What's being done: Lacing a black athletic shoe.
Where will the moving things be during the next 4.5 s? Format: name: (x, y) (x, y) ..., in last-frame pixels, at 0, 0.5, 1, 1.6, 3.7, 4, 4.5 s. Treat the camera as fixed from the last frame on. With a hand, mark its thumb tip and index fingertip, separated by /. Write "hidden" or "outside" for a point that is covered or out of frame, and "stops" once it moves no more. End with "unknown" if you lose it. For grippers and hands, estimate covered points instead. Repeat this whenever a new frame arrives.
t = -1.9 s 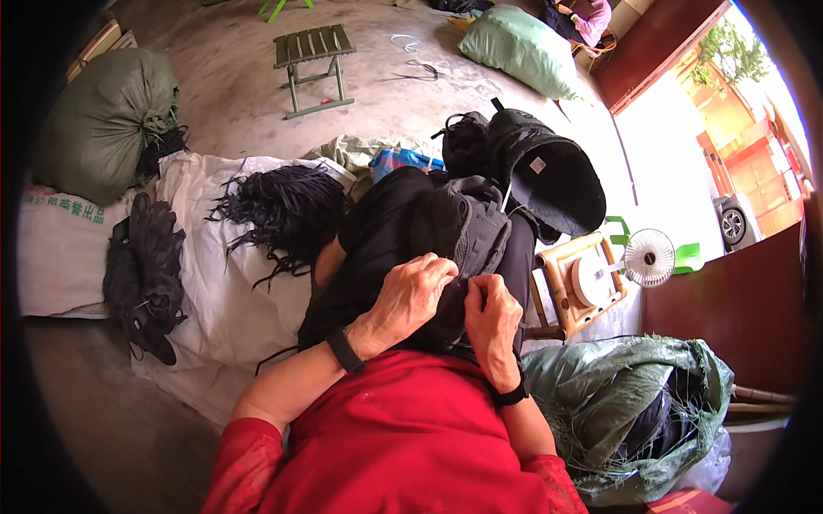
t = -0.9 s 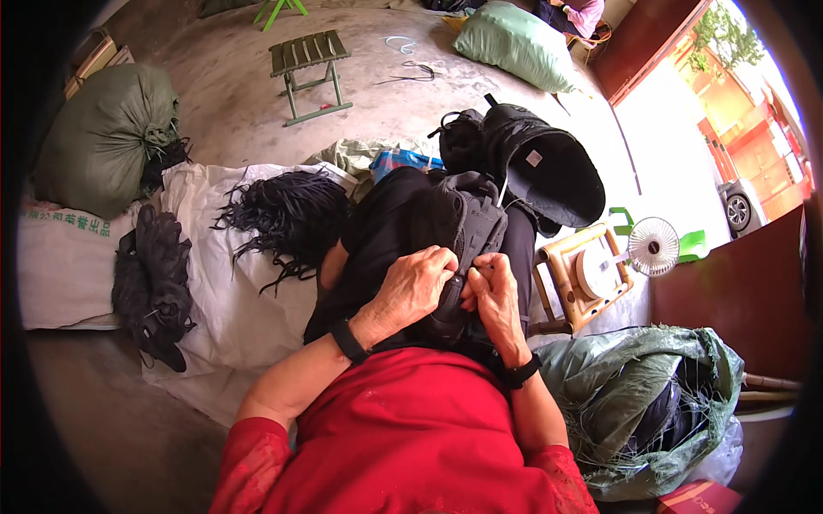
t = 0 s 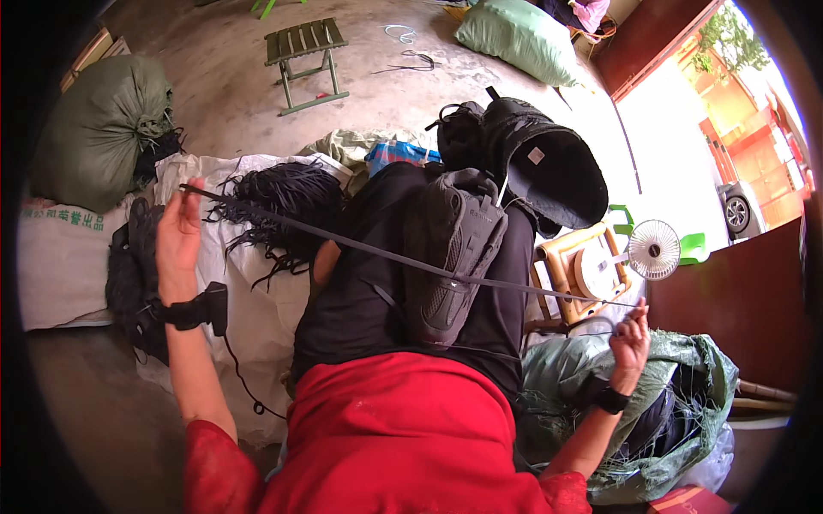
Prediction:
black athletic shoe: (451, 257) (451, 257) (451, 257) (463, 256) (466, 248) (465, 254) (472, 255)
black shoelace: (450, 275) (445, 275) (458, 271) (453, 278) (467, 288) (474, 276) (475, 277)
left hand: (177, 190)/(184, 181) (54, 222)/(53, 226) unknown
right hand: (645, 310)/(642, 297) (745, 369)/(746, 361) (754, 364)/(753, 352) (494, 287)/(489, 283) (473, 289)/(480, 291) (471, 292)/(480, 289) (477, 301)/(492, 285)

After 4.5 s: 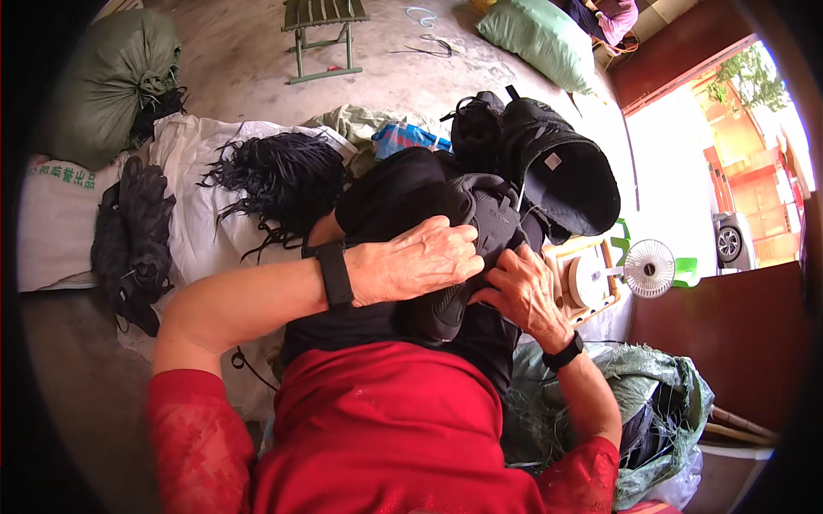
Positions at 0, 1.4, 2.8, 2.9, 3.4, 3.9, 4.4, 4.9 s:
black athletic shoe: (471, 249) (470, 247) (473, 247) (474, 248) (464, 251) (468, 238) (475, 273) (474, 262)
black shoelace: (482, 276) (492, 279) (495, 267) (496, 272) (490, 273) (496, 283) (529, 225) (512, 287)
left hand: (454, 274)/(457, 270) (449, 270)/(447, 270) (451, 270)/(449, 268) (450, 272)/(447, 270) (444, 267)/(443, 260) (450, 266)/(444, 258) (540, 195)/(542, 190) (460, 300)/(487, 243)
right hand: (479, 300)/(496, 285) (549, 244)/(545, 245) (582, 251)/(576, 249) (691, 271)/(686, 271) (574, 275)/(569, 280) (424, 319)/(420, 307) (551, 232)/(535, 218) (618, 241)/(601, 233)

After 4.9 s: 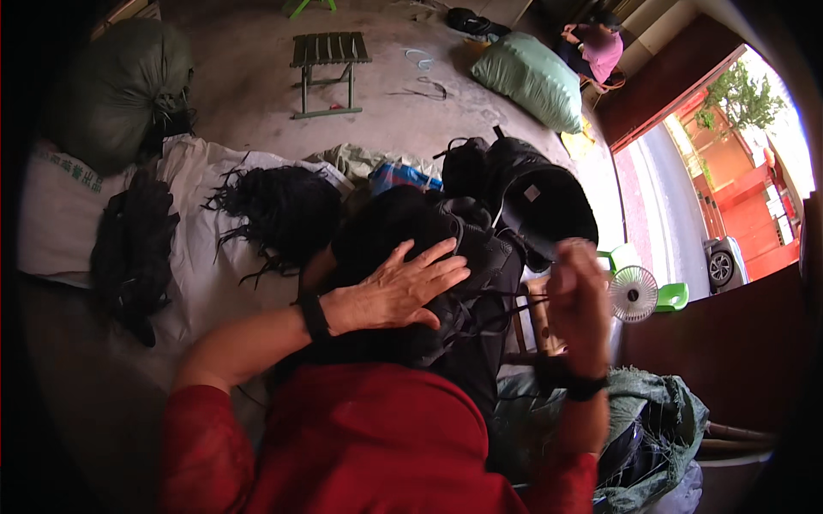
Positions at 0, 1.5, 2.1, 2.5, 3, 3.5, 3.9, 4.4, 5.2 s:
black shoelace: (491, 306) (503, 281) (508, 291) (490, 300) (468, 298) (468, 297) (464, 297) (464, 300) (477, 277)
left hand: (445, 320)/(469, 267) (438, 322)/(455, 250) (417, 282)/(438, 258) (429, 295)/(460, 266) (431, 314)/(450, 291) (420, 300)/(432, 288) (419, 303)/(426, 295) (424, 304)/(431, 296) (422, 296)/(428, 289)
right hand: (588, 259)/(572, 253) (654, 211)/(640, 201) (701, 266)/(690, 253) (636, 311)/(631, 306) (491, 287)/(485, 291) (494, 288)/(484, 291) (492, 298)/(481, 304) (491, 313)/(475, 319) (536, 249)/(524, 240)

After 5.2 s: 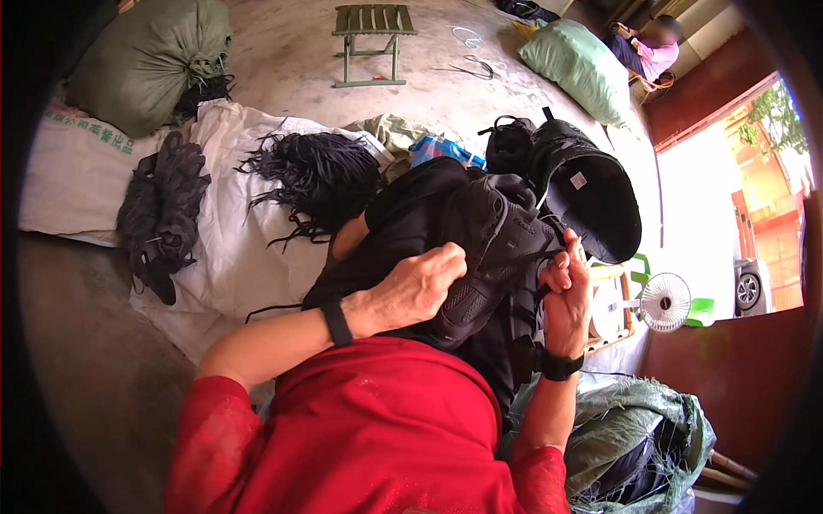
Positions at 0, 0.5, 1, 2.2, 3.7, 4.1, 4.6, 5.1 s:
black athletic shoe: (484, 257) (497, 261) (488, 256) (468, 265) (472, 263) (482, 262) stops
black shoelace: (514, 262) (532, 278) (547, 290) (489, 266) (467, 282) (484, 278) stops
left hand: (454, 275)/(462, 269) (457, 233)/(462, 229) (518, 282)/(527, 251) (475, 215)/(481, 209) (187, 67)/(194, 62) (467, 240)/(469, 235) (459, 257)/(450, 252) (460, 248)/(458, 246)
right hand: (579, 240)/(567, 229) (774, 252)/(765, 217) unknown

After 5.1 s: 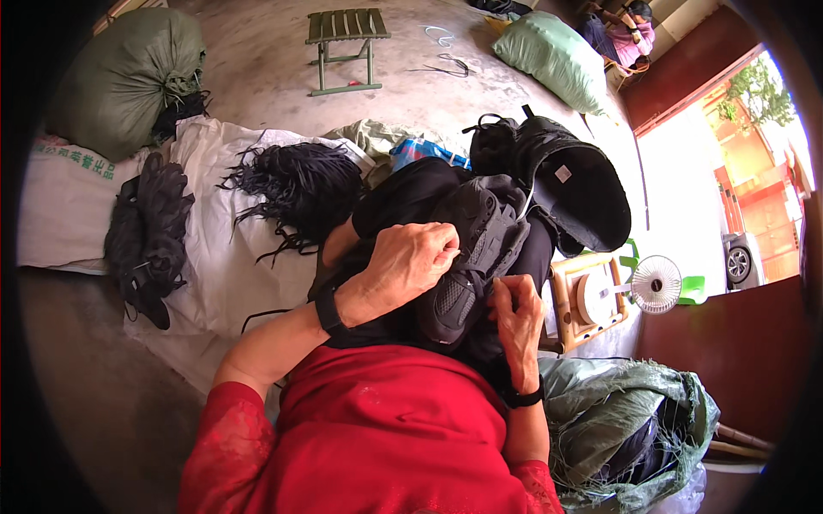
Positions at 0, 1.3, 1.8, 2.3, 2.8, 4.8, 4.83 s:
black shoelace: (473, 276) (507, 289) (519, 276) (513, 265) (519, 266) (503, 261) (507, 259)
left hand: (450, 250)/(448, 249) (464, 273)/(470, 264) (475, 290)/(473, 282) (481, 289)/(474, 286) (470, 288)/(465, 287) (501, 268)/(494, 246) (491, 271)/(486, 251)
right hand: (497, 282)/(502, 288) (506, 255)/(506, 261) unknown

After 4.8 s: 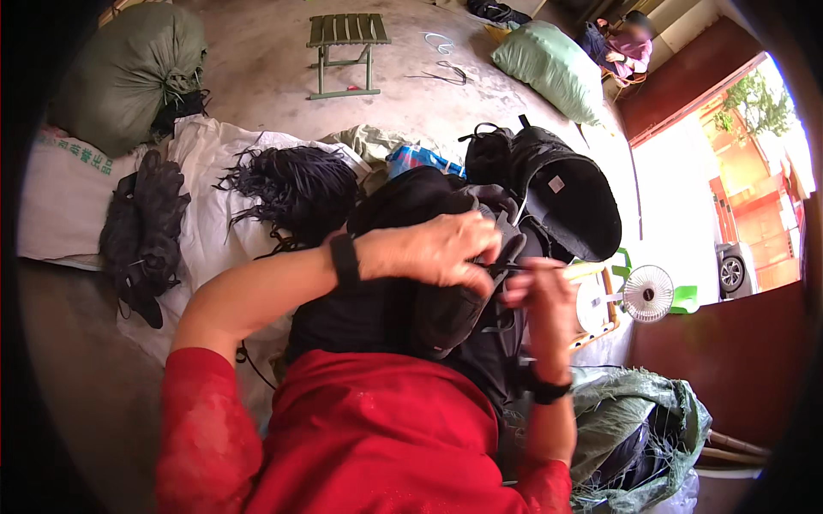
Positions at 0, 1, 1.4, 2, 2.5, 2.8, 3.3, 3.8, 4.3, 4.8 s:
black shoelace: (500, 267) (492, 277) (494, 280) (497, 281) (505, 266) (514, 256) (550, 257) (588, 280) (474, 265) (452, 265)
left hand: (484, 279)/(480, 259) (421, 262)/(440, 253) (456, 273)/(454, 270) (439, 273)/(446, 269) (457, 309)/(480, 232) (450, 297)/(468, 227) (462, 260)/(485, 216) (506, 255)/(523, 234) (356, 126)/(368, 123) (181, 133)/(183, 128)
right hand: (551, 266)/(537, 262) (609, 283)/(598, 279) (534, 274)/(517, 277) (552, 276)/(538, 279) (551, 181)/(536, 176) (599, 215)/(586, 210) (695, 234)/(681, 211) (754, 258)/(723, 235) (678, 355)/(676, 347) (531, 287)/(522, 288)

